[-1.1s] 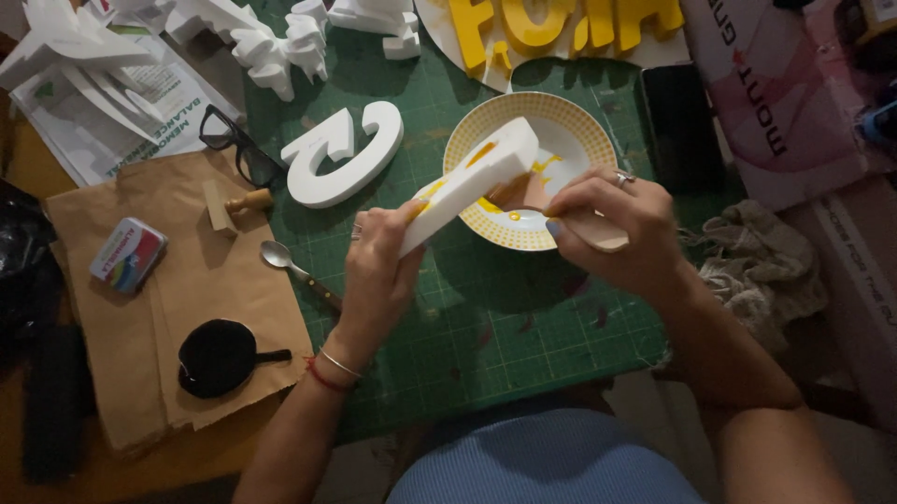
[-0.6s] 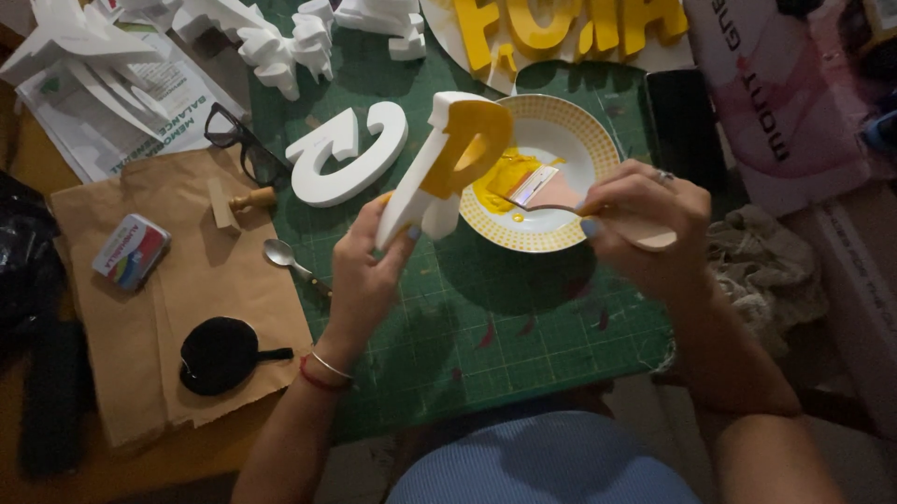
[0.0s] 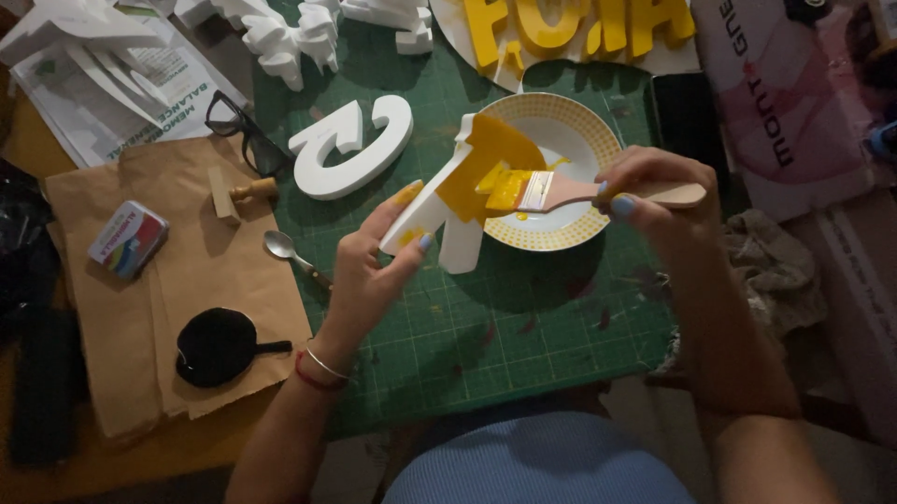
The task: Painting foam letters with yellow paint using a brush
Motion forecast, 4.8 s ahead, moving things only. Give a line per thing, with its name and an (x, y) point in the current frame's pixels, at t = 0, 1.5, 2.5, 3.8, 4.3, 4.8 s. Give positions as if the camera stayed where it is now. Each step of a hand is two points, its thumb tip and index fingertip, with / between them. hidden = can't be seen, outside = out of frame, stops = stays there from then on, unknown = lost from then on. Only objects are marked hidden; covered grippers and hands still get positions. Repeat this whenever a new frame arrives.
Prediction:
partly yellow foam letter R: (460, 189) (452, 184) (473, 205) (468, 208) (469, 209) (474, 212)
wooden-handled paintbrush: (589, 193) (614, 158) (611, 167) (577, 212) (573, 218) (567, 223)
left hand: (429, 244)/(415, 191) (413, 233)/(402, 192) (420, 235)/(423, 203) (413, 232)/(417, 198) (418, 234)/(422, 199) (428, 243)/(425, 206)
right hand: (617, 201)/(609, 195) (650, 151)/(640, 144) (651, 153)/(639, 147) (602, 224)/(592, 215) (590, 232)/(580, 223) (575, 239)/(569, 233)

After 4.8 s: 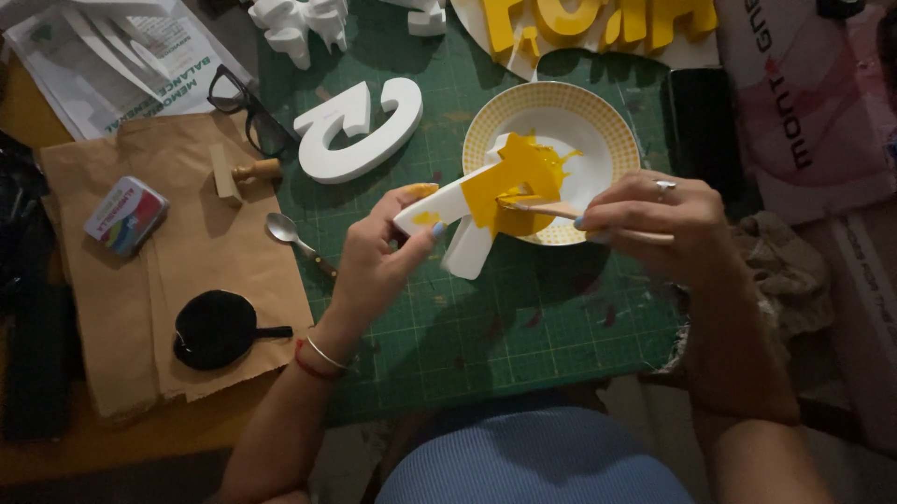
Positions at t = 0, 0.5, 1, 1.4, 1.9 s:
partly yellow foam letter R: (485, 200) (483, 196) (476, 188) (470, 185) (473, 181)
wooden-handled paintbrush: (580, 216) (560, 225) (558, 224) (563, 219) (596, 167)
left hand: (436, 231)/(434, 192) (434, 231)/(426, 191) (427, 224)/(418, 185) (414, 216)/(413, 184) (410, 213)/(416, 179)
right hand: (588, 232)/(582, 225) (564, 236)/(550, 244) (568, 234)/(552, 244) (576, 234)/(557, 242) (648, 199)/(641, 184)

